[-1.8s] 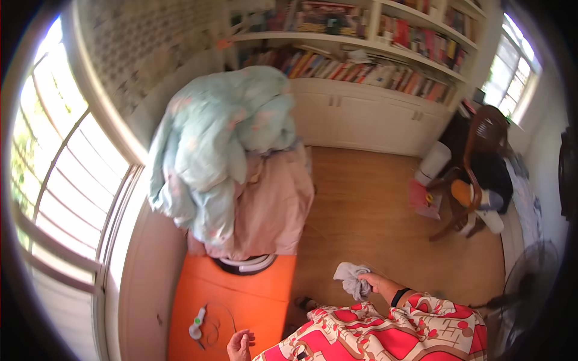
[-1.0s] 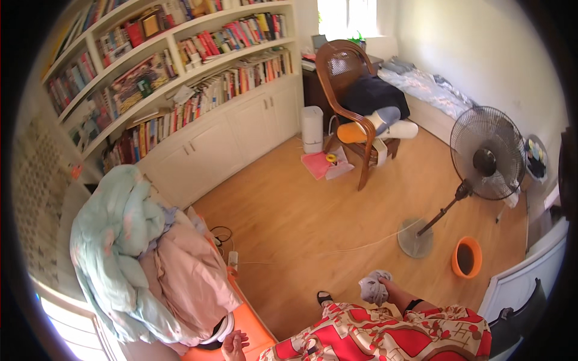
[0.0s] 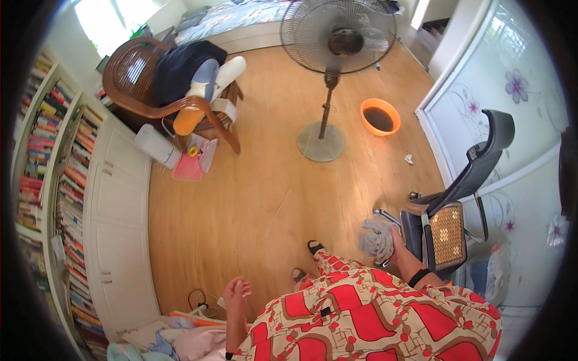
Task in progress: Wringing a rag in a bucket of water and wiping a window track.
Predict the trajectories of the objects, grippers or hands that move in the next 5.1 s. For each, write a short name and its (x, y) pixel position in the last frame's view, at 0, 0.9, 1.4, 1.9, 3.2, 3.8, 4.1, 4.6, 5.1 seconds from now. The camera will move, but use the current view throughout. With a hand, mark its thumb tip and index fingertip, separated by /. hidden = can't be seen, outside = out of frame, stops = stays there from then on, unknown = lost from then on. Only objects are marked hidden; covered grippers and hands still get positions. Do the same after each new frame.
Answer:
light grey rag: (377, 238) (384, 211) (394, 210) (396, 190) (373, 123) stops
left hand: (239, 281)/(243, 278) (313, 165)/(313, 168) (385, 132)/(383, 138) (430, 142)/(428, 152) (392, 105)/(387, 109) (412, 140)/(407, 145) (411, 130)/(407, 135) (437, 136)/(435, 143) (428, 131)/(431, 134)
right hand: (392, 224)/(374, 228) (408, 184)/(399, 184) (419, 175)/(410, 172) (430, 155)/(426, 156) (437, 118)/(436, 120) (437, 115)/(436, 116) (441, 97)/(440, 101) (444, 96)/(445, 100) (449, 107)/(449, 111)

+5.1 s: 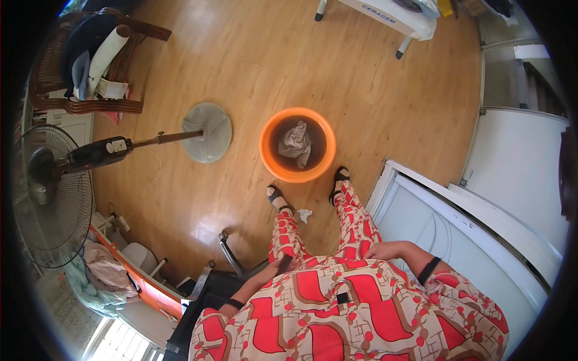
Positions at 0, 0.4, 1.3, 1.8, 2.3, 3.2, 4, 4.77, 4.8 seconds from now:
light grey rag: (295, 143) (295, 143) (294, 145) (284, 144) (294, 145) (287, 140) (287, 146) (295, 144) (295, 144)
left hand: (285, 260)/(293, 260) (282, 194)/(283, 190) unknown
right hand: (367, 265)/(364, 265) (325, 209)/(324, 211) (301, 139)/(307, 136) (278, 148)/(282, 147) (296, 131)/(300, 131) (283, 140)/(287, 141) (284, 149)/(287, 143) (301, 132)/(302, 132) (303, 133)/(304, 132)

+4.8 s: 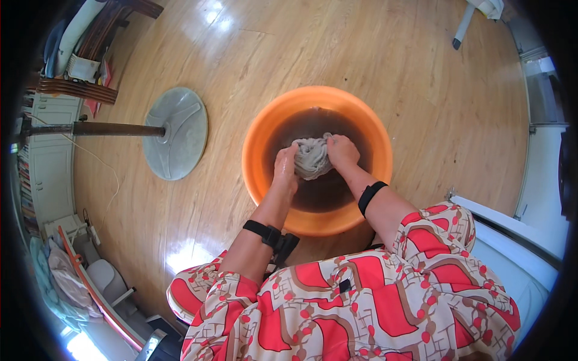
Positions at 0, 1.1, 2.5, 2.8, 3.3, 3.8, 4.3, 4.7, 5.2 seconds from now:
light grey rag: (312, 158) (312, 160) (310, 159) (308, 163) (304, 146) (312, 148) (307, 163) (305, 146) (311, 115)
left hand: (292, 143)/(300, 145) (300, 145)/(310, 144) (293, 167)/(299, 157) (301, 136)/(304, 127) (281, 106)/(283, 75) (279, 135)/(282, 127) (286, 147)/(286, 142) (282, 145)/(279, 106) (294, 173)/(298, 156)
right hand: (326, 140)/(328, 140) (312, 132)/(315, 135) (327, 145)/(320, 125) (317, 150)/(301, 138) (318, 126)/(308, 120) (329, 126)/(324, 128) (313, 151)/(310, 136) (287, 115)/(285, 108) (310, 63)/(298, 62)

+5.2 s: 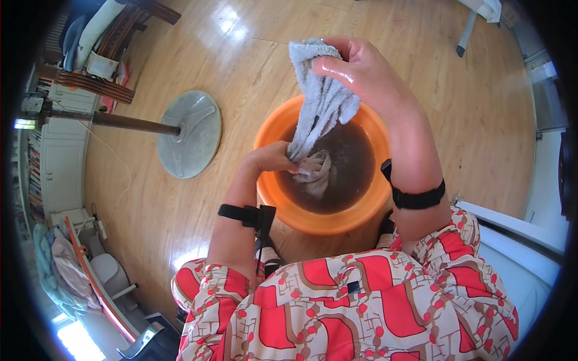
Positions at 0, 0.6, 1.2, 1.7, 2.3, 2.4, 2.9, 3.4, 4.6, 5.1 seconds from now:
light grey rag: (318, 113) (301, 140) (300, 119) (297, 139) (300, 146) (301, 146) (323, 149) (316, 140) (308, 137) (308, 145)
left hand: (302, 171)/(307, 156) (292, 144)/(297, 118) (285, 112)/(293, 99) (257, 143)/(258, 142) (292, 137)/(303, 135) (296, 145)/(301, 138) (329, 157)/(336, 150) (325, 167)/(309, 149) (313, 137)/(317, 136) (311, 162)/(297, 148)
right hand: (314, 62)/(304, 63) (329, 147)/(328, 129) (311, 156)/(293, 141) (305, 142)/(301, 120) (303, 152)/(300, 142) (311, 108)/(312, 117) (329, 110)/(311, 121) (305, 135)/(312, 129) (296, 117)/(296, 112) (303, 130)/(304, 134)

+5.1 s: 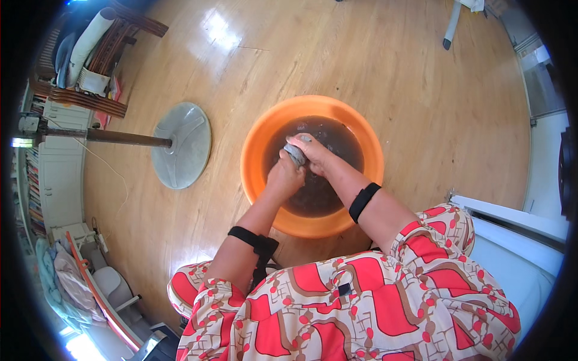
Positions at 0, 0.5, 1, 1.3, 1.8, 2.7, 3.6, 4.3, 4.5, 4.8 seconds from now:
light grey rag: (295, 153) (296, 128) (276, 129) (285, 133) (292, 136) (303, 141) (283, 116) (300, 177) (296, 178) (291, 179)
left hand: (299, 170)/(285, 156) (259, 127)/(277, 137) (255, 121)/(251, 118) (273, 118)/(267, 115) (311, 145)/(313, 141) (305, 144)/(295, 127) (263, 108)/(254, 101) (311, 171)/(318, 168) (316, 199)/(323, 197) (321, 222)/(323, 213)
right hand: (289, 138)/(291, 142) (288, 122)/(290, 107) (276, 108)/(282, 104) (283, 108)/(275, 115) (291, 138)/(283, 142) (310, 111)/(294, 115) (285, 102)/(288, 101) (273, 141)/(278, 148) (270, 171)/(275, 179) (275, 196)/(283, 197)

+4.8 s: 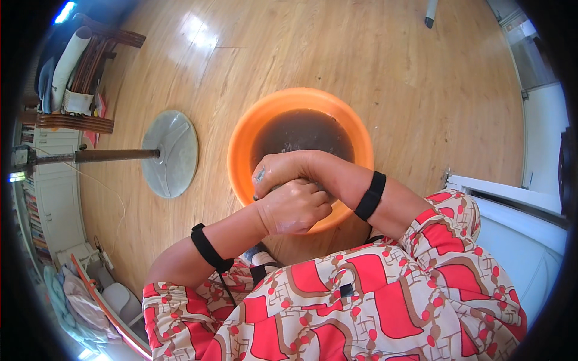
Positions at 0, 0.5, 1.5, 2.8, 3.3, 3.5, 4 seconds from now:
light grey rag: (277, 177) (272, 179) (274, 138) (265, 141) (270, 150) (273, 163) (275, 139)
left hand: (313, 219)/(315, 210) (311, 203)/(322, 201) (267, 130)/(302, 134) (247, 129)/(288, 138) (293, 161)/(285, 163) (292, 172)/(285, 167) (286, 152)/(284, 146)
right hand: (263, 197)/(271, 197) (249, 172)/(265, 180) (281, 86)/(243, 95) (252, 92)/(243, 105) (254, 143)/(262, 139) (258, 159)/(265, 154) (265, 97)/(278, 91)

